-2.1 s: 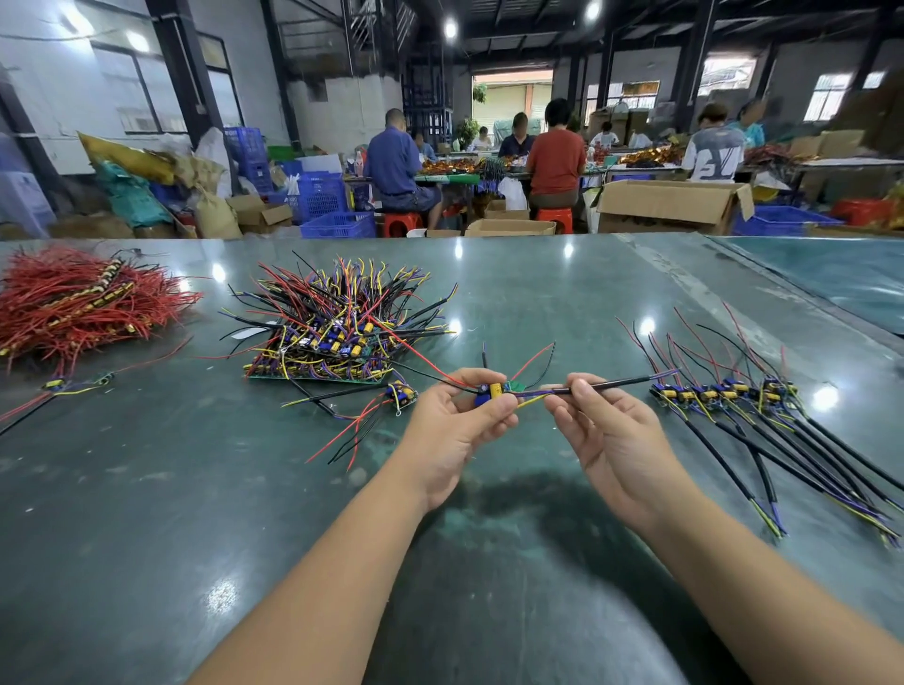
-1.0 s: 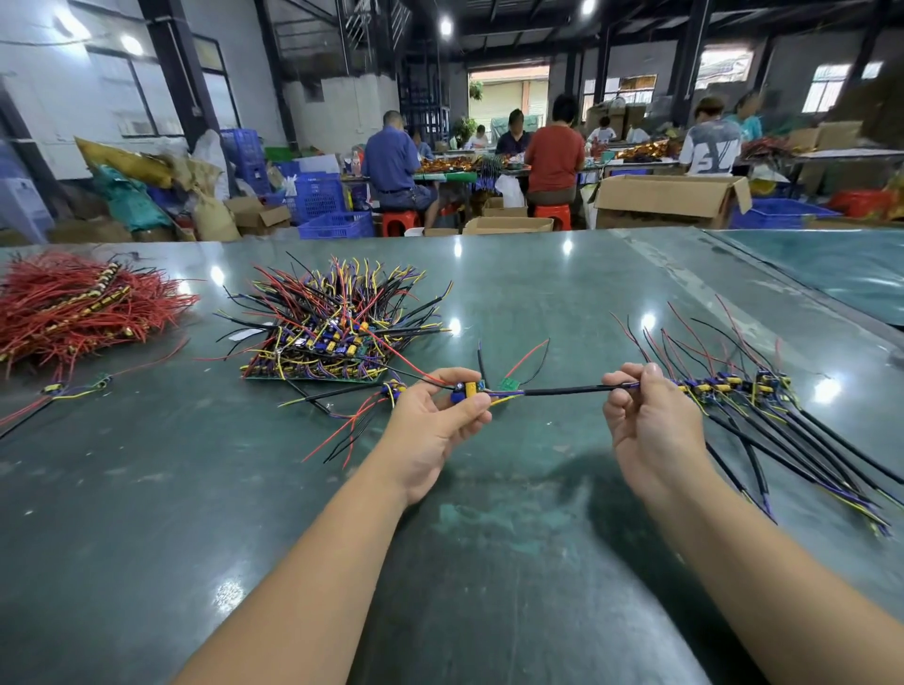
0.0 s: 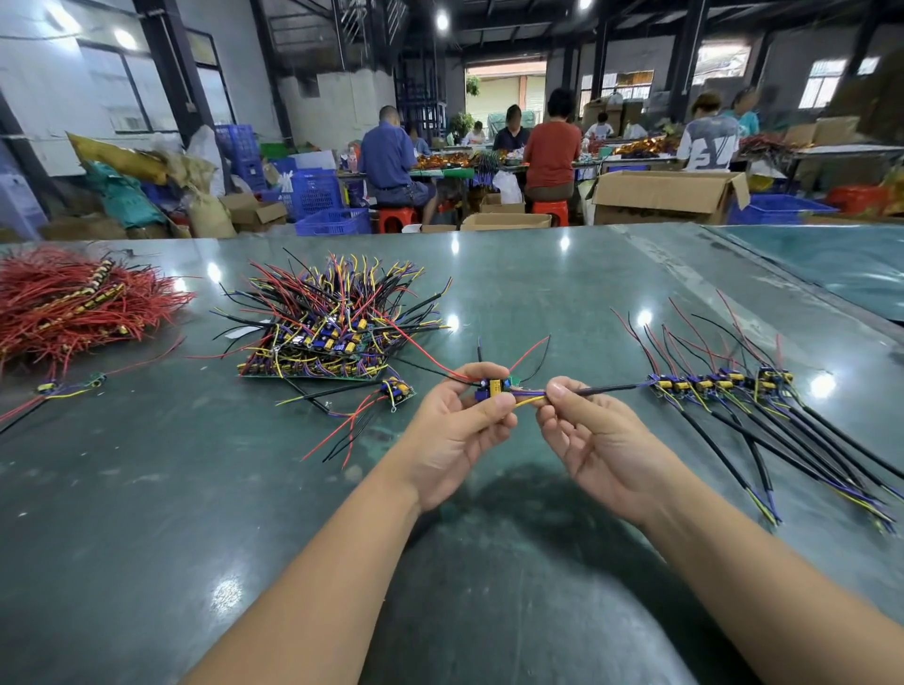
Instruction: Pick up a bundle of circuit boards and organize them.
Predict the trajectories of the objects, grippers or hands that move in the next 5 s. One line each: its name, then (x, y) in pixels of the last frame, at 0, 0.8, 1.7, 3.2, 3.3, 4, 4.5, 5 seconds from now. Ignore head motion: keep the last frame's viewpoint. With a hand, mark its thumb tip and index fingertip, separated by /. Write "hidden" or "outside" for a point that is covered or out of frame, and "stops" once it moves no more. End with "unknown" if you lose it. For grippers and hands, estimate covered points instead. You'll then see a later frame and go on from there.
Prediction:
small circuit board with wires: (493, 390) (498, 393) (461, 381) (660, 392) (661, 381) stops
small circuit board with wires: (513, 384) (513, 384) (513, 384) (513, 384) (513, 384) (520, 391) (553, 404) (548, 387)
left hand: (512, 406)/(509, 378) (516, 402)/(511, 379) (482, 387)/(471, 365) (471, 418)/(484, 401) (477, 416)/(479, 391) (520, 400)/(527, 388) (541, 401)/(527, 395) (499, 376)/(510, 377)
right hand: (551, 390)/(551, 385) (536, 398)/(549, 377) (637, 361)/(605, 371) (656, 389)/(645, 378) (600, 397)/(582, 386) (535, 394)/(550, 393) (549, 393)/(556, 381) (545, 398)/(545, 371)

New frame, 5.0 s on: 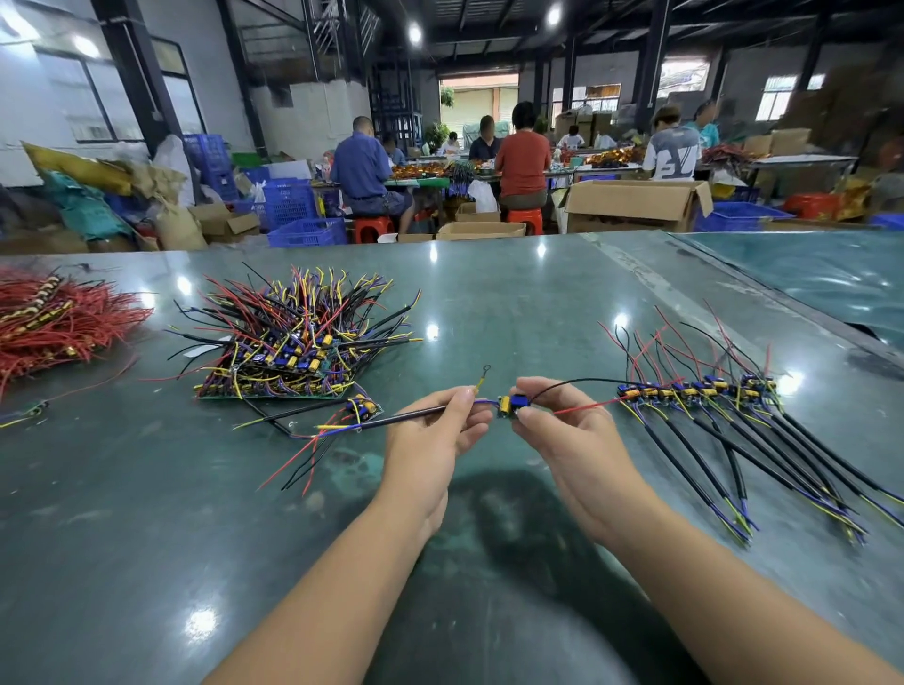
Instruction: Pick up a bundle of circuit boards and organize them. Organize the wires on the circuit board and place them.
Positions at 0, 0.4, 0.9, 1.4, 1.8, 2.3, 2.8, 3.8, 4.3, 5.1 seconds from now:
small circuit board with wires: (513, 405) (502, 417) (514, 413) (521, 412) (537, 427) (551, 424) (546, 424) (516, 409) (578, 377) (480, 442)
left hand: (466, 393)/(477, 393) (467, 391)/(474, 391) (472, 403)/(476, 401) (480, 419)/(484, 400) (490, 423)/(499, 415) (489, 409)/(503, 402) (481, 400)/(490, 386) (474, 395)/(478, 385) (519, 460)/(543, 412) (452, 386)/(476, 409)
right hand: (513, 414)/(512, 387) (505, 416)/(511, 403) (519, 415)/(519, 399) (524, 408)/(527, 397) (518, 404)/(518, 403) (532, 387)/(535, 394) (530, 388)/(533, 394) (518, 394)/(514, 396) (576, 367)/(573, 371) (482, 443)/(490, 464)

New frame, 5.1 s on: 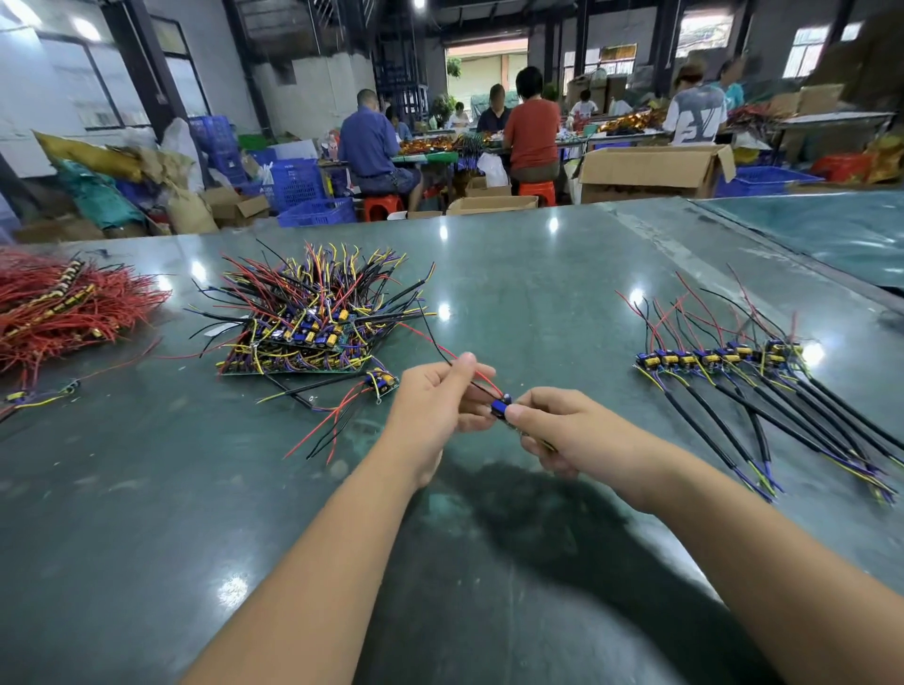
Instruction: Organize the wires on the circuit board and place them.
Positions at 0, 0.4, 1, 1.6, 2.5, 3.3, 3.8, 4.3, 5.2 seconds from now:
small circuit board with wires: (501, 408) (489, 435) (495, 419) (489, 432) (485, 389) (487, 380) (503, 386) (487, 380) (628, 355)
left hand: (472, 354)/(496, 376) (396, 344)/(425, 353) (457, 344)/(507, 380) (350, 348)/(407, 371) (477, 360)/(495, 372) (475, 346)/(496, 356) (508, 368)/(511, 364) (502, 383)/(499, 375) (462, 377)/(462, 361)
right hand: (503, 409)/(511, 429) (492, 433)/(509, 450) (498, 423)/(512, 440) (493, 431)/(502, 450) (516, 413)/(493, 412) (514, 410)/(508, 423) (523, 400)/(523, 420) (514, 395)/(520, 415) (675, 383)/(666, 380)

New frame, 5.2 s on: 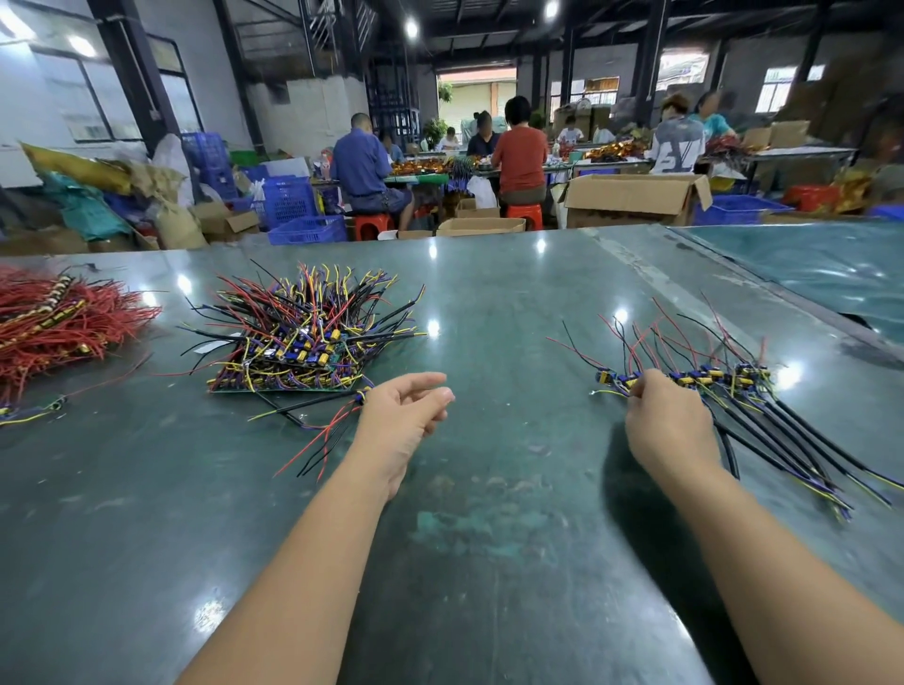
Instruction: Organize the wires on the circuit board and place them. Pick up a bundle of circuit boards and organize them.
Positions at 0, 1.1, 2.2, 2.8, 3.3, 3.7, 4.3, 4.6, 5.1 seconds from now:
small circuit board with wires: hidden (519, 386) (511, 406) (518, 398) (520, 405) (528, 412) (536, 401) (541, 409) (509, 432)
small circuit board with wires: (362, 398) (525, 375) (504, 393) (504, 390) (506, 399) (513, 412) (371, 392) (375, 399) (384, 413)
left hand: (449, 397)/(449, 382) (492, 418)/(498, 402) (497, 396)/(500, 389) (498, 399)/(508, 388) (503, 401)/(512, 399) (510, 405)/(529, 404) (387, 390)/(356, 408) (434, 399)/(418, 385) (504, 410)/(514, 409)
right hand: (650, 404)/(643, 401) (527, 380)/(520, 379) (512, 401)/(505, 399) (529, 395)/(507, 391) (522, 411)/(506, 408) (536, 415)/(507, 409) (534, 392)/(524, 393) (533, 390)/(527, 396) (511, 412)/(491, 427)

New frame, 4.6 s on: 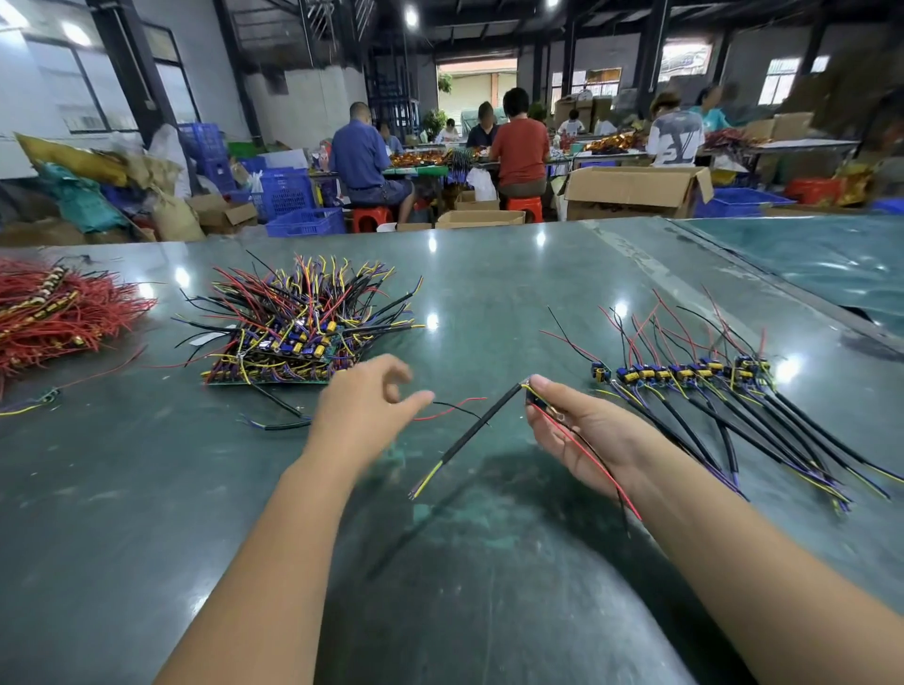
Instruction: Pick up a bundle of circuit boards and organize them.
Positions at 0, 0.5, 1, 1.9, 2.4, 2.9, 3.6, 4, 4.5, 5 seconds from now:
small circuit board with wires: (538, 401) (508, 424) (468, 379) (507, 416) (521, 404) (488, 414) (474, 432) (492, 406) (485, 409) (465, 373)
left hand: (431, 392)/(414, 378) (501, 403)/(512, 402) (463, 358)/(472, 381) (491, 372)/(501, 384) (495, 387)/(507, 378) (422, 349)/(455, 360) (374, 363)/(389, 364) (476, 379)/(498, 395) (484, 402)/(491, 398) (451, 364)/(459, 360)
right hand: (531, 382)/(524, 389) (508, 405)/(488, 419) (508, 426)/(497, 427) (499, 391)/(483, 400) (519, 377)/(495, 403) (488, 408)/(469, 405) (466, 433)/(444, 443) (498, 391)/(475, 383) (499, 399)/(495, 402) (516, 383)/(519, 373)

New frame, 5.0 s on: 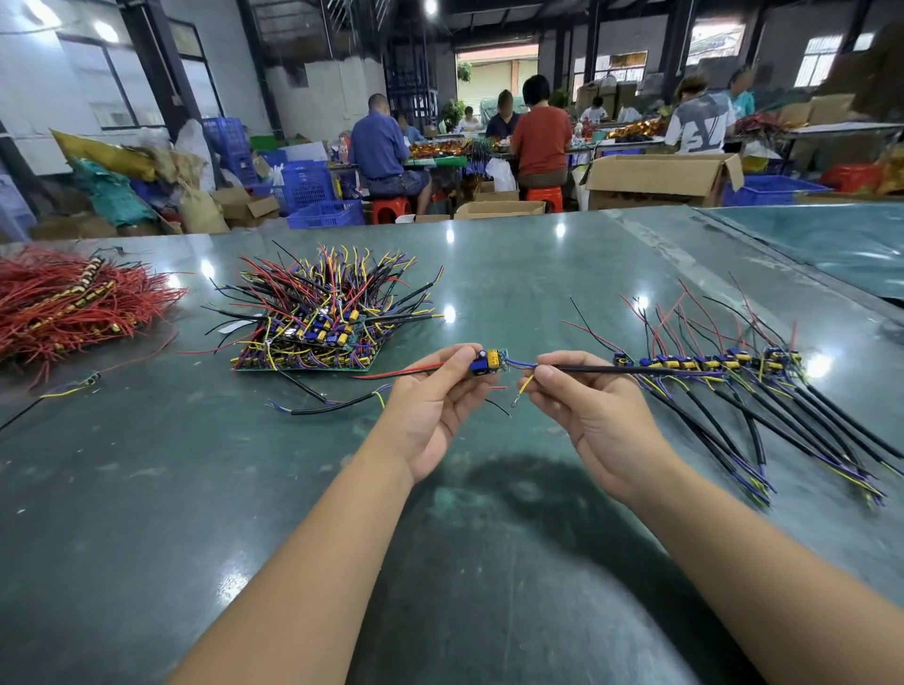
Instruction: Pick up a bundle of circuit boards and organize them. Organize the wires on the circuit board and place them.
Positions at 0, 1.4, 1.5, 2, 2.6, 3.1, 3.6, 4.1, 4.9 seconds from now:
small circuit board with wires: (486, 362) (482, 381) (479, 377) (479, 379) (476, 389) (482, 390) (461, 370) (442, 373) (611, 374)
left hand: (472, 353)/(480, 349) (508, 390)/(508, 371) (501, 385)/(506, 369) (504, 384)/(502, 370) (515, 410)/(502, 377) (511, 405)/(507, 381) (485, 378)/(478, 362) (468, 375)/(461, 358) (504, 380)/(476, 341)
right hand: (537, 372)/(540, 363) (540, 373)/(541, 373) (539, 372)/(540, 368) (552, 362)/(553, 350) (557, 362)/(558, 357) (538, 373)/(536, 371) (645, 350)/(609, 348) (610, 348)/(645, 333) (645, 394)/(626, 402)

